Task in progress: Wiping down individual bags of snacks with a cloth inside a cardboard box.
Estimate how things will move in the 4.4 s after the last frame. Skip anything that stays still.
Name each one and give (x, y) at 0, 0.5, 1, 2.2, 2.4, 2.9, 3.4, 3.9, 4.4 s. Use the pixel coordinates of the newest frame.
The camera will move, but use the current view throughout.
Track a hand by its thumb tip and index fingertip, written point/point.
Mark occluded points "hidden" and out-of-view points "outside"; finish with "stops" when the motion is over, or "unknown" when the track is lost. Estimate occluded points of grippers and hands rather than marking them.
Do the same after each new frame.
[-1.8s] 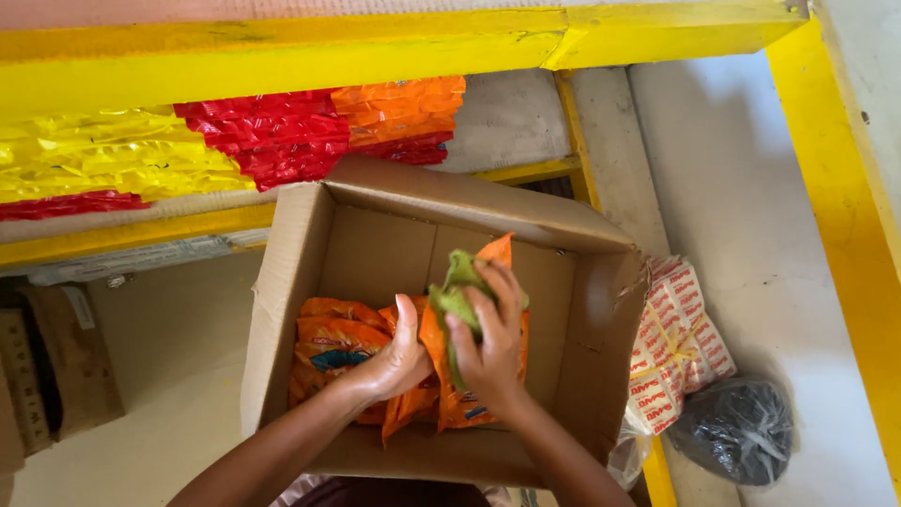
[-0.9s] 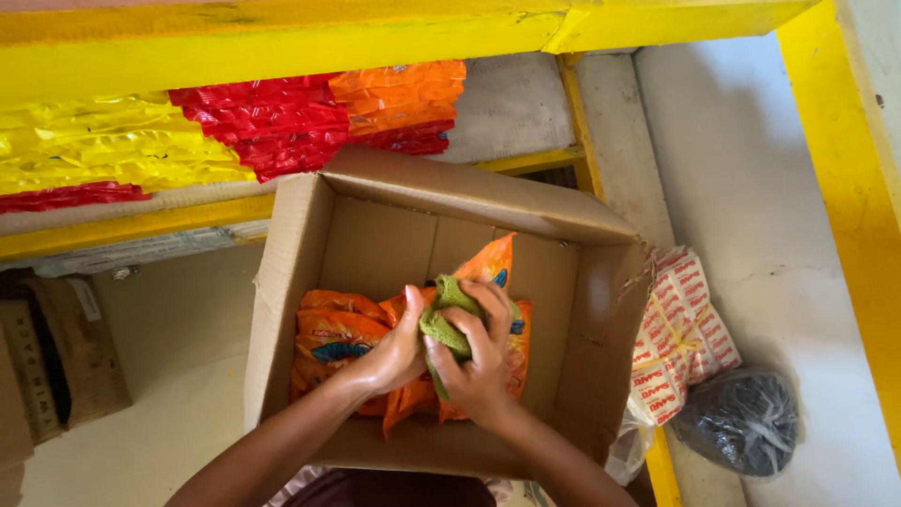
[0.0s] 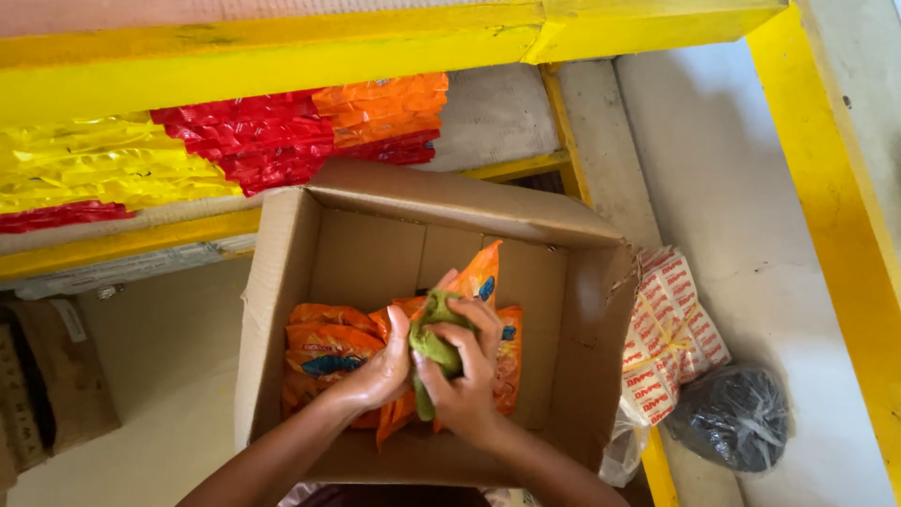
green cloth: (436, 338) (458, 321) (484, 305) (479, 306) (482, 305) (475, 314) (483, 301) (475, 303) (463, 302)
orange snack bag: (450, 327) (447, 335) (453, 343) (443, 346) (445, 349) (439, 354) (448, 343) (442, 356) (433, 320)
left hand: (392, 310)/(454, 276) (396, 311)/(451, 274) (425, 308)/(471, 294) (447, 338)/(458, 296) (448, 345)/(460, 302) (441, 347)/(453, 307) (454, 329)/(464, 283) (448, 335)/(464, 334) (404, 305)/(451, 319)
right hand: (418, 355)/(431, 332) (442, 317)/(456, 309) (476, 292)/(494, 278) (476, 296)/(493, 279) (477, 295)/(498, 281) (469, 306)/(490, 292) (490, 286)/(489, 271) (476, 299)/(488, 266) (466, 315)/(479, 265)

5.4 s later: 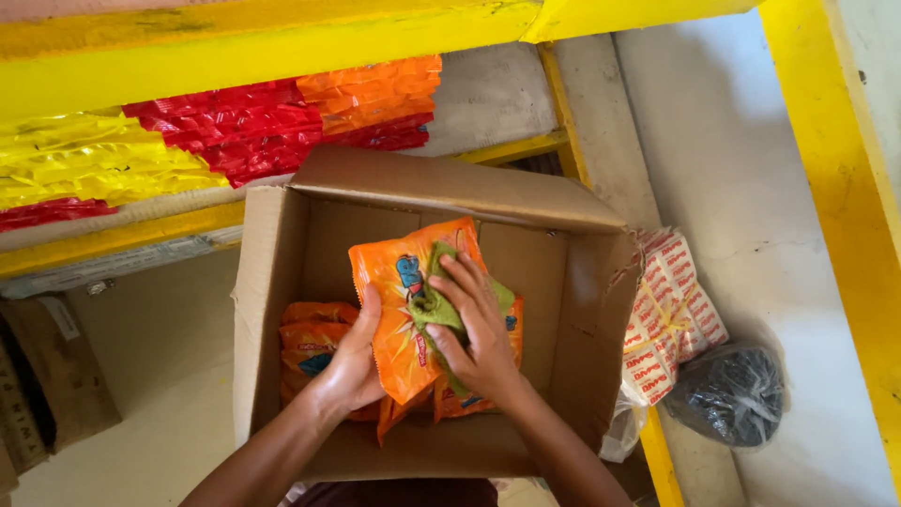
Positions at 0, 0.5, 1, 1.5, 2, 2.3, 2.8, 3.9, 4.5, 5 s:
green cloth: (448, 303) (462, 288) (445, 306) (452, 304) (424, 318) (446, 302) (440, 304) (434, 308) (460, 299) (436, 308)
orange snack bag: (411, 307) (421, 321) (433, 332) (436, 346) (423, 306) (411, 308) (424, 324) (428, 330) (436, 351) (428, 316)
left hand: (365, 283)/(430, 289) (386, 296)/(445, 307) (409, 323)/(435, 319) (430, 341)/(443, 333) (368, 298)/(437, 294) (358, 276)/(433, 286) (386, 299)/(449, 304) (391, 305)/(448, 314) (434, 341)/(449, 329) (388, 299)/(446, 298)
right hand: (429, 324)/(432, 274) (462, 290)/(463, 247) (441, 313)/(444, 267) (450, 305)/(452, 262) (410, 360)/(412, 312) (443, 327)/(444, 272) (442, 321)/(441, 270) (434, 323)/(436, 272) (457, 306)/(464, 259) (428, 332)/(438, 283)

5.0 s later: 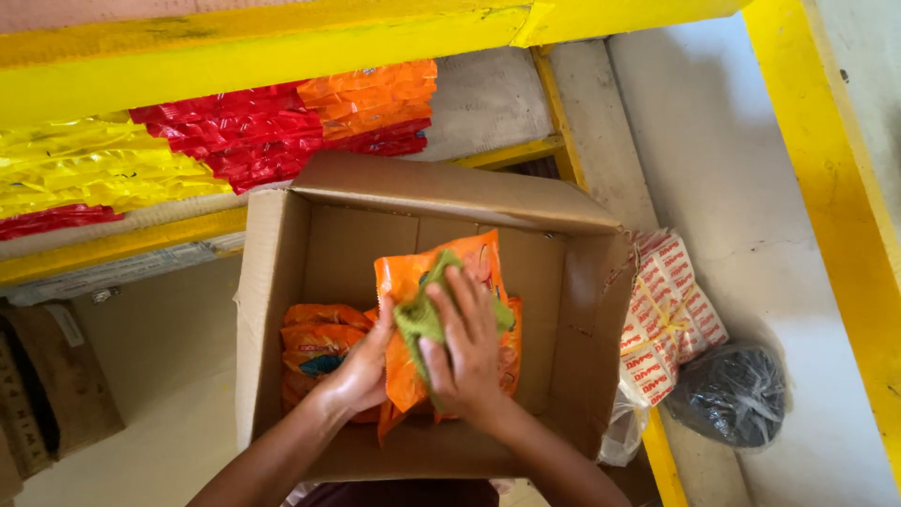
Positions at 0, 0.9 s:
left hand: (387, 301)/(444, 300) (397, 310)/(438, 317)

